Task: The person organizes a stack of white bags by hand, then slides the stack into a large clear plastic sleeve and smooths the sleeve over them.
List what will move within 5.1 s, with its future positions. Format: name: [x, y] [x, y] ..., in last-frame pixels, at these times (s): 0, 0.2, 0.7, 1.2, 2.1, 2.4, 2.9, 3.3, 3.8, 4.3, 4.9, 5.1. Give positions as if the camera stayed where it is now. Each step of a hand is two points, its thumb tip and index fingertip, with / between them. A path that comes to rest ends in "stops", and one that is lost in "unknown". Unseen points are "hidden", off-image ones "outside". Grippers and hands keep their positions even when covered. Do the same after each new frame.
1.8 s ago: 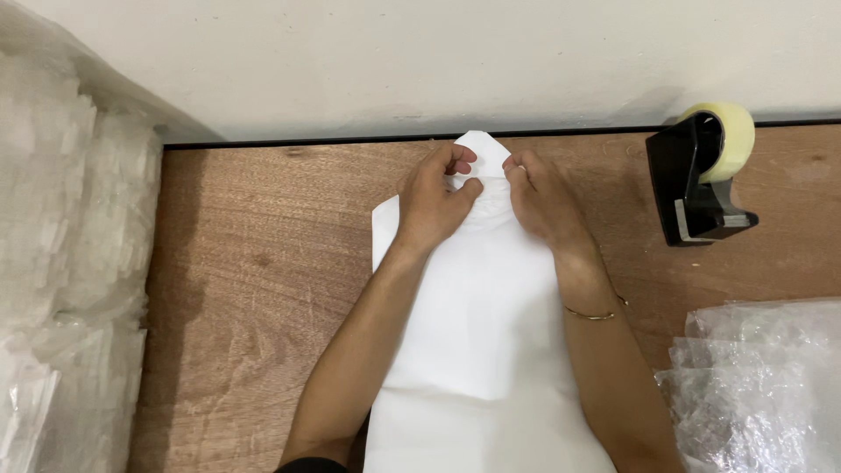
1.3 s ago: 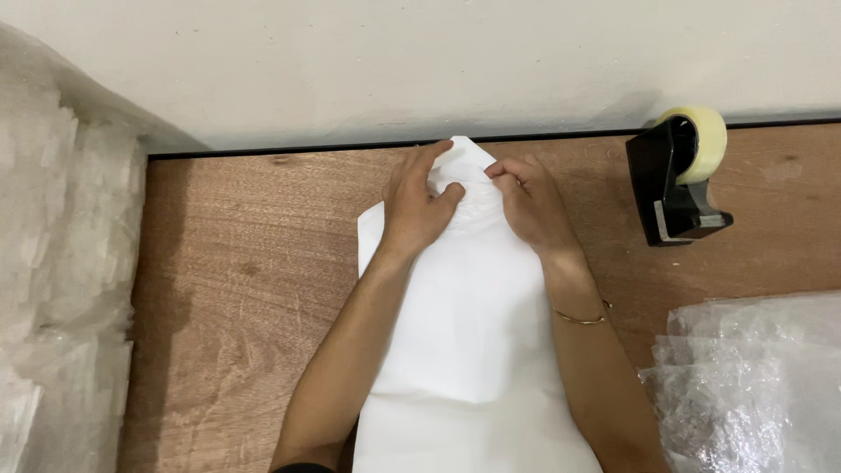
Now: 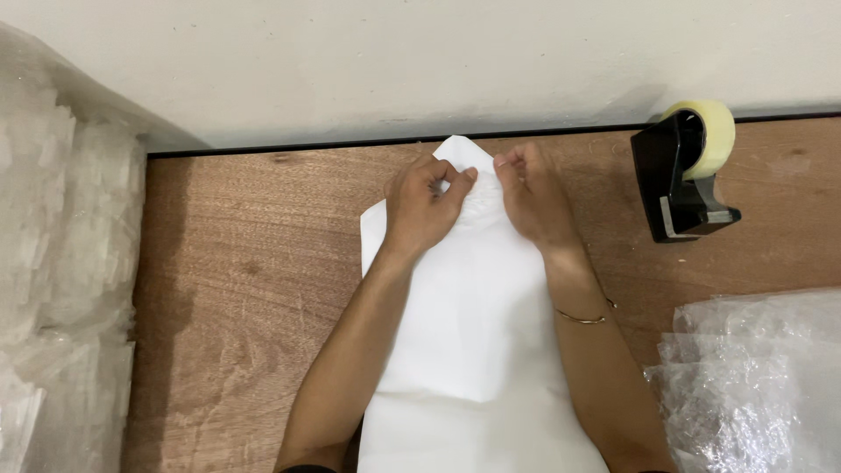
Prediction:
left hand: [470, 175]/[462, 193] [469, 172]/[458, 196] [461, 186]/[444, 134] [466, 178]/[464, 191] [467, 177]/[457, 195] [467, 176]/[457, 193] [465, 171]/[456, 192] [468, 182]/[475, 188] [465, 179]/[469, 192] stops
right hand: [499, 155]/[504, 164] [493, 162]/[494, 179] [491, 164]/[490, 181] [493, 154]/[495, 166] [490, 153]/[490, 167] [490, 154]/[489, 169] [495, 164]/[485, 178] [494, 175]/[479, 177] [502, 148]/[503, 138] [488, 160]/[483, 148] [494, 164]/[479, 191] [494, 162]/[481, 145]

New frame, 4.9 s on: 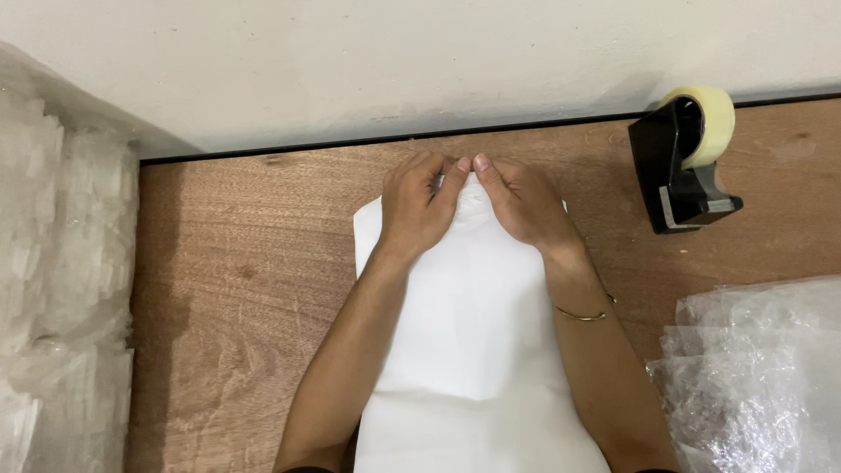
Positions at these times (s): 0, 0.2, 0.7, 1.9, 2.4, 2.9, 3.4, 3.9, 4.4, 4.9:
left hand: [468, 162]/[456, 186] [466, 158]/[458, 185] [452, 147]/[461, 164] [428, 152]/[438, 131] [435, 163]/[440, 178] [434, 190]/[432, 128] [432, 185]/[442, 156] [435, 173]/[440, 158] [436, 185]/[430, 132] [424, 156]/[427, 137]
right hand: [485, 158]/[472, 186] [484, 157]/[472, 139] [481, 147]/[456, 146] [503, 150]/[489, 137] [495, 156]/[488, 145] [489, 167]/[485, 162] [490, 155]/[492, 168] [487, 158]/[490, 159] [489, 167]/[488, 153] [492, 149]/[488, 151]

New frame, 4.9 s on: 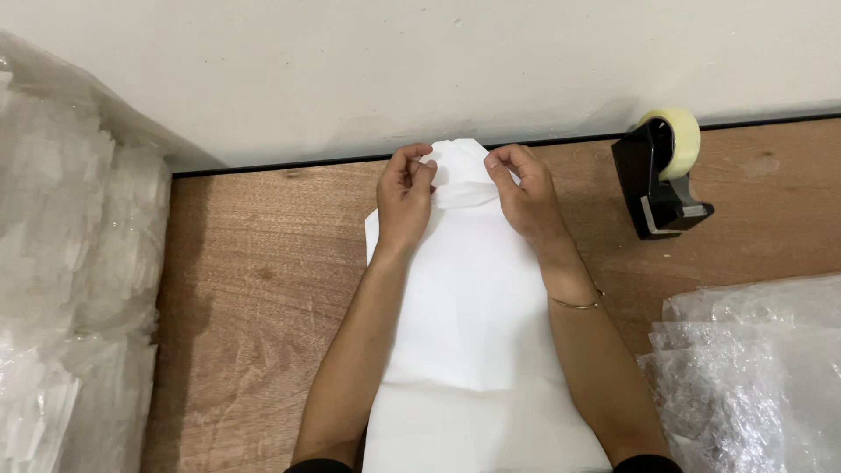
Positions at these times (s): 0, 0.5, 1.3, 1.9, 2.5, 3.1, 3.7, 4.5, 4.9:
left hand: [429, 168]/[432, 152] [438, 190]/[437, 147] [443, 190]/[425, 136] [439, 189]/[431, 148] [440, 188]/[443, 179] [449, 181]/[443, 183] [447, 191]/[435, 148] [447, 191]/[439, 150] [444, 187]/[441, 154]

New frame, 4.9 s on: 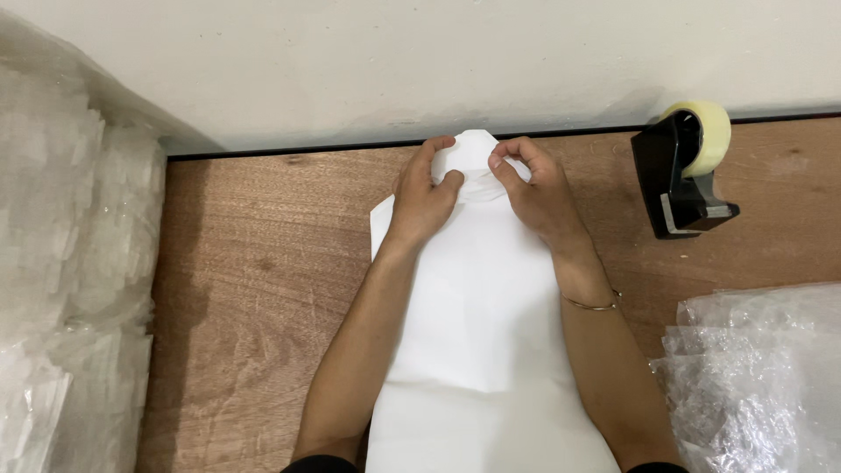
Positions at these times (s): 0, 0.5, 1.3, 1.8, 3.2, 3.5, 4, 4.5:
left hand: [454, 180]/[451, 144] [456, 166]/[462, 152] [454, 151]/[468, 160] [455, 150]/[468, 158] [460, 154]/[469, 157] [464, 156]/[468, 157] [454, 152]/[467, 157] [453, 153]/[469, 154]
right hand: [490, 157]/[490, 154] [488, 160]/[486, 158] [484, 169]/[482, 157] [471, 205]/[480, 161] [481, 195]/[483, 158] [485, 177]/[484, 150] [477, 197]/[483, 151] [477, 203]/[477, 165]

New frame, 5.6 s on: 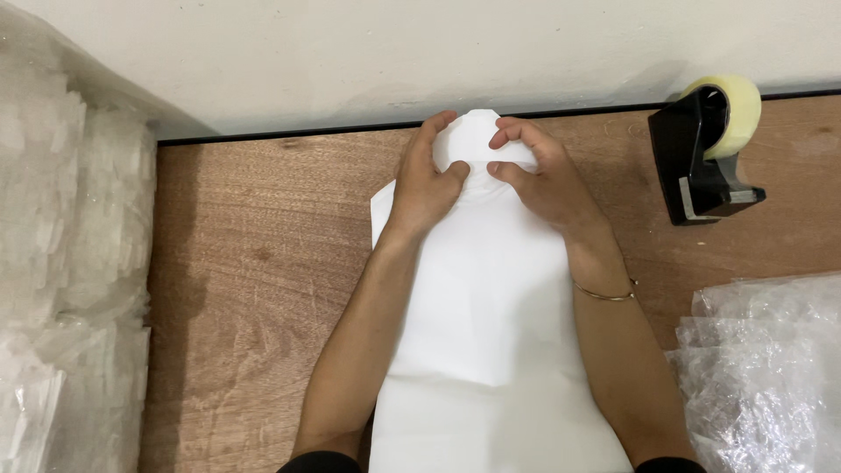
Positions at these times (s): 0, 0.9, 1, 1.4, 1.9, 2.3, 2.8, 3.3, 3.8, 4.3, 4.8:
left hand: [458, 173]/[451, 116] [455, 166]/[462, 141] [454, 166]/[456, 126] [454, 165]/[461, 128] [457, 160]/[465, 145] [457, 157]/[465, 145] [456, 154]/[466, 150] [454, 151]/[460, 147] [458, 172]/[458, 124] [458, 167]/[466, 129] [460, 162]/[458, 120]
right hand: [493, 169]/[491, 145] [499, 165]/[499, 139] [497, 165]/[497, 140] [498, 162]/[497, 139] [496, 156]/[498, 137] [497, 156]/[497, 138] [500, 142]/[504, 134] [512, 133]/[518, 134] [505, 152]/[505, 133] [516, 131]/[520, 130] [507, 140]/[510, 130]

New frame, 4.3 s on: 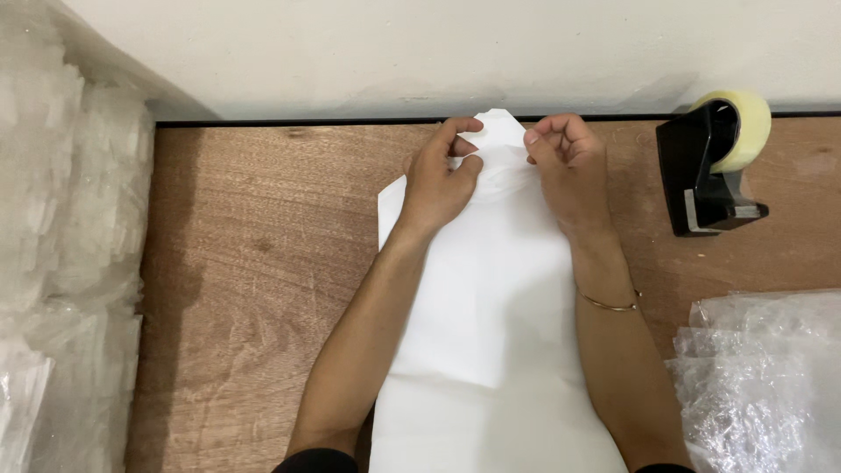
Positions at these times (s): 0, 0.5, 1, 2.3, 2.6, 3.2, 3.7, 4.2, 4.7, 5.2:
left hand: [469, 166]/[479, 128] [472, 161]/[471, 118] [470, 160]/[471, 116] [468, 154]/[483, 140] [469, 154]/[484, 141] [471, 153]/[487, 152] [467, 152]/[479, 139] [481, 148]/[487, 154] [479, 143]/[482, 159] [479, 143]/[488, 146]
right hand: [529, 133]/[533, 133] [520, 142]/[522, 131] [532, 128]/[534, 134] [523, 127]/[521, 135] [522, 128]/[524, 131] [527, 126]/[526, 137] [532, 122]/[527, 134] [525, 128]/[524, 146] [526, 131]/[528, 138] [527, 126]/[514, 142]

